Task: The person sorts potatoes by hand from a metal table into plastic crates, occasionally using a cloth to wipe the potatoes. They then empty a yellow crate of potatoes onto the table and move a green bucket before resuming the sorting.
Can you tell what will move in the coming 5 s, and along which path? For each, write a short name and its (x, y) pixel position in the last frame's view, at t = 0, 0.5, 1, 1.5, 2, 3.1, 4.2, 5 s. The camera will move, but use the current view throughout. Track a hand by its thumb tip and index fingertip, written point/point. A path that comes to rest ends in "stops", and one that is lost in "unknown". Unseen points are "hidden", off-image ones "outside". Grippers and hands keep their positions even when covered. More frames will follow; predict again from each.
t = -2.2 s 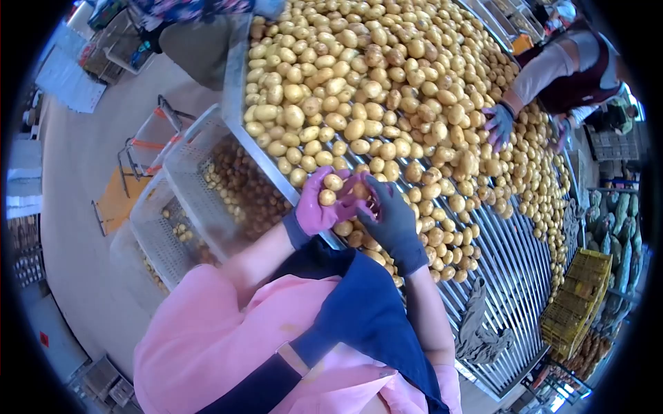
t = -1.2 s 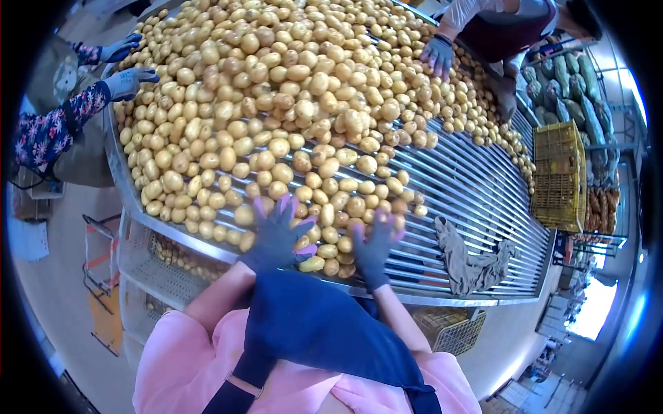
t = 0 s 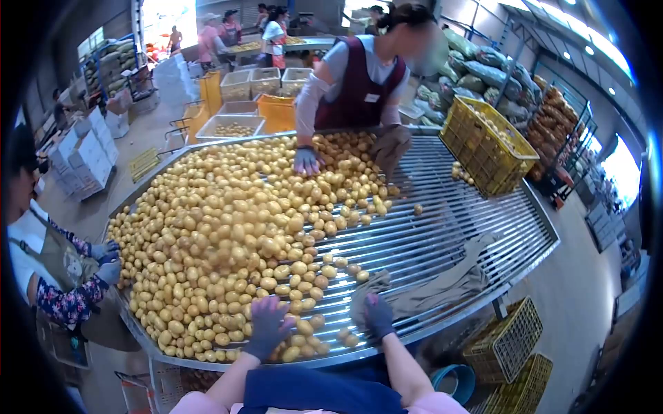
grey-brown wiping cloth: (425, 291) (469, 260) (460, 265) (478, 234) (459, 253) (358, 238) (251, 316) (275, 298)
left hand: (293, 323)/(287, 309) (330, 334)/(326, 324) (415, 303)/(411, 295) (394, 300)/(384, 287) (390, 298)/(379, 285) (394, 285)/(381, 278) (284, 348)/(270, 340) (398, 262)/(389, 249)
right hand: (361, 305)/(368, 302) (524, 242)/(513, 230) (482, 247)/(487, 243) (511, 193)/(514, 187) (474, 202)/(479, 193) (315, 229)/(306, 215) (304, 323)/(284, 291) (456, 208)/(456, 203)

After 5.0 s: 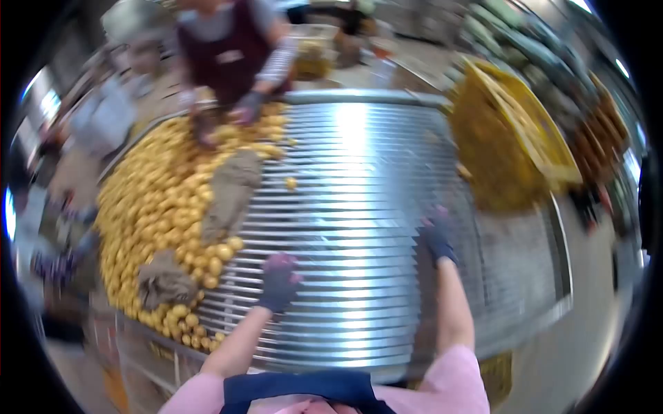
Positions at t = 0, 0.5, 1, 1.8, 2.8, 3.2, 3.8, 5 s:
yellow plastic crate: (510, 137) (510, 137) (510, 137) (500, 135) (486, 219) (468, 203) (454, 196) (383, 191)
crateload of potatoes: (520, 122) (520, 122) (520, 122) (517, 114) (492, 239) (474, 213) (433, 209) (250, 214)
left hand: (301, 281)/(294, 262) (304, 274)/(296, 256) (304, 275)/(296, 257) (301, 274)/(293, 260) (447, 284)/(417, 244) (451, 306)/(414, 274) (375, 311)/(393, 305) (253, 322)/(246, 293)
right hand: (425, 224)/(429, 214) (457, 169)/(463, 159) (250, 213)/(247, 188) (531, 156)/(534, 164) (441, 346)/(462, 324) (574, 283)/(566, 261) (586, 281)/(584, 256) (453, 317)/(470, 289)

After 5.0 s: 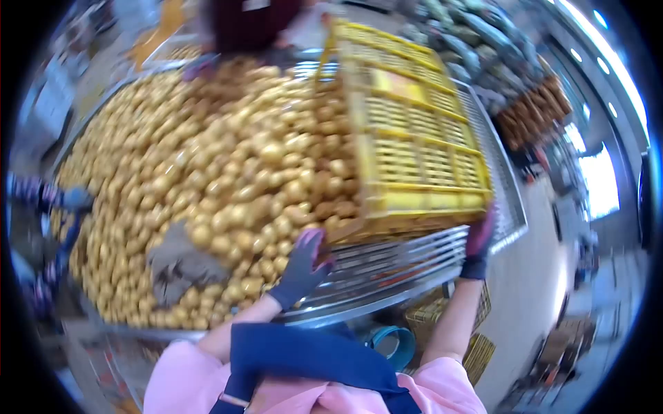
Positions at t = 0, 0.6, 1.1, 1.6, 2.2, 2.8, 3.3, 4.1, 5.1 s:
yellow plastic crate: (406, 135) (411, 159) (370, 158) (391, 186) (445, 194) (511, 267) (533, 348) (512, 396) (502, 379)
left hand: (330, 261)/(320, 232) (366, 239)/(375, 253) (299, 225)/(313, 223) (314, 247)/(318, 236) (322, 234)/(329, 229) (367, 292)/(369, 274) (522, 320)/(531, 294) (540, 388)/(542, 381) (492, 374)/(497, 371)
right hand: (487, 209)/(487, 194) (494, 180)/(487, 179) (260, 137)/(300, 105) (393, 204)/(433, 185) (339, 331)/(430, 291) outside outside outside (486, 386)/(486, 387)

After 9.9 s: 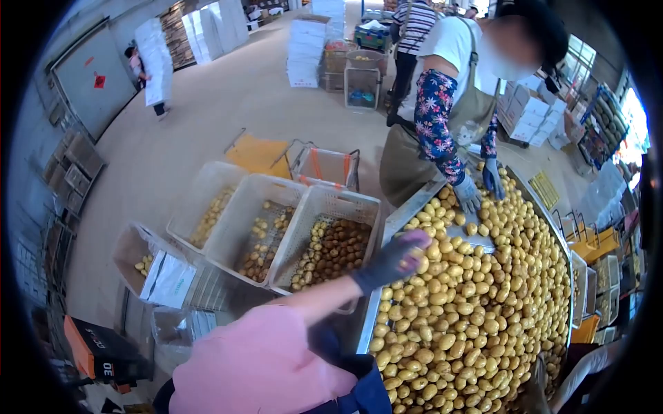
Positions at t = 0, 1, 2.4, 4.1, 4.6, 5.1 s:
grey-brown wiping cloth: hidden outside hidden (480, 324) outside outside
left hand: (417, 259)/(429, 241) (380, 347)/(396, 320) (394, 331)/(408, 312) (394, 345)/(410, 332) (415, 329)/(426, 321) (445, 326)/(452, 319)
right hand: (424, 412)/(442, 411) outside outside (478, 324)/(493, 320) unknown

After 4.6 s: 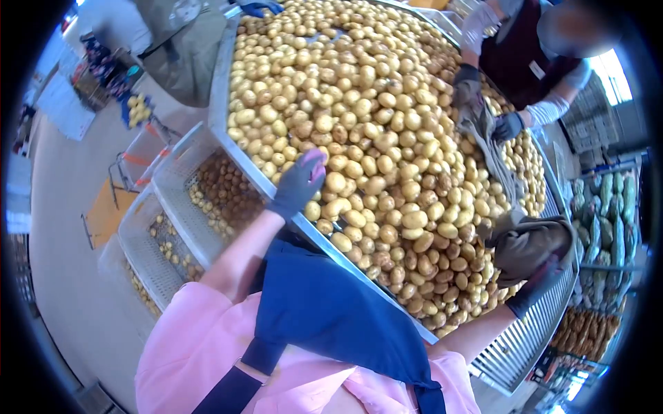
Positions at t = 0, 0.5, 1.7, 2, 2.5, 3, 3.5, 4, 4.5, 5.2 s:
grey-brown wiping cloth: (530, 246) (498, 262) stops
handful of potatoes: hidden hidden hidden hidden (318, 128) (211, 209) hidden hidden hidden hidden
handful of potatoes: hidden hidden hidden hidden hidden hidden hidden (284, 170) (302, 205) hidden
left hand: (325, 170)/(324, 155) (350, 141)/(348, 130) (321, 141)/(320, 131) (327, 136)/(327, 134) (311, 129)/(321, 117) (205, 198)/(218, 193) (310, 134)/(304, 118) (280, 154)/(287, 155) (298, 181)/(317, 188) (373, 215)/(379, 217)
right hand: (554, 255)/(561, 250) (423, 246)/(431, 236) (454, 181)/(452, 160) (432, 182)/(446, 164) (443, 178)/(459, 157) (331, 230)/(327, 206) (370, 241)/(372, 224) (393, 194)/(386, 182) (417, 221)/(421, 208) (455, 231)/(466, 223)

